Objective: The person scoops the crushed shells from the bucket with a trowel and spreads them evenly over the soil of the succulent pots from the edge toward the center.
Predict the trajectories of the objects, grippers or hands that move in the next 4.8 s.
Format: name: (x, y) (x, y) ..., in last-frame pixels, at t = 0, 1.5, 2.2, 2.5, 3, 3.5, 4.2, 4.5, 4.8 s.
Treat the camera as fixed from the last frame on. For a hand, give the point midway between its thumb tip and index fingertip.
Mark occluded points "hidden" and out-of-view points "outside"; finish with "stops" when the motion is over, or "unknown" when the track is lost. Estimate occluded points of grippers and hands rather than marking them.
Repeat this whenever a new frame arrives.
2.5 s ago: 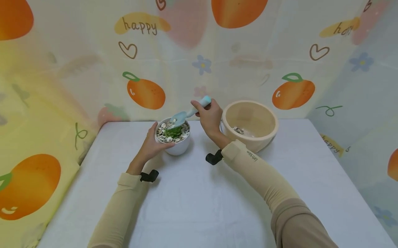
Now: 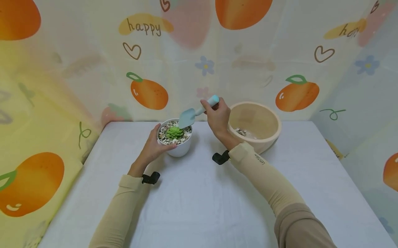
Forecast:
light blue trowel: (198, 112) (216, 108) (228, 101) (239, 97) (254, 99) (258, 105) (254, 116) (251, 119) (250, 122)
right hand: (201, 102) (219, 97) (233, 87) (245, 82) (259, 83) (261, 90) (253, 104) (248, 110) (248, 113)

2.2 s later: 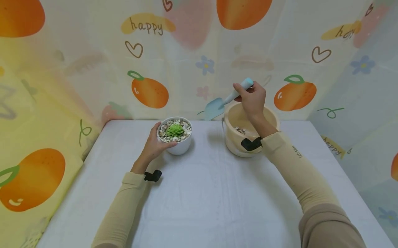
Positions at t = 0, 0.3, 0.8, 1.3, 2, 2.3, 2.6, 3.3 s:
light blue trowel: (228, 99) (239, 96) (253, 98) (257, 104) (253, 115) (250, 117) (249, 120) (254, 123)
right hand: (233, 86) (245, 81) (258, 82) (261, 89) (253, 103) (248, 109) (247, 112) (258, 110)

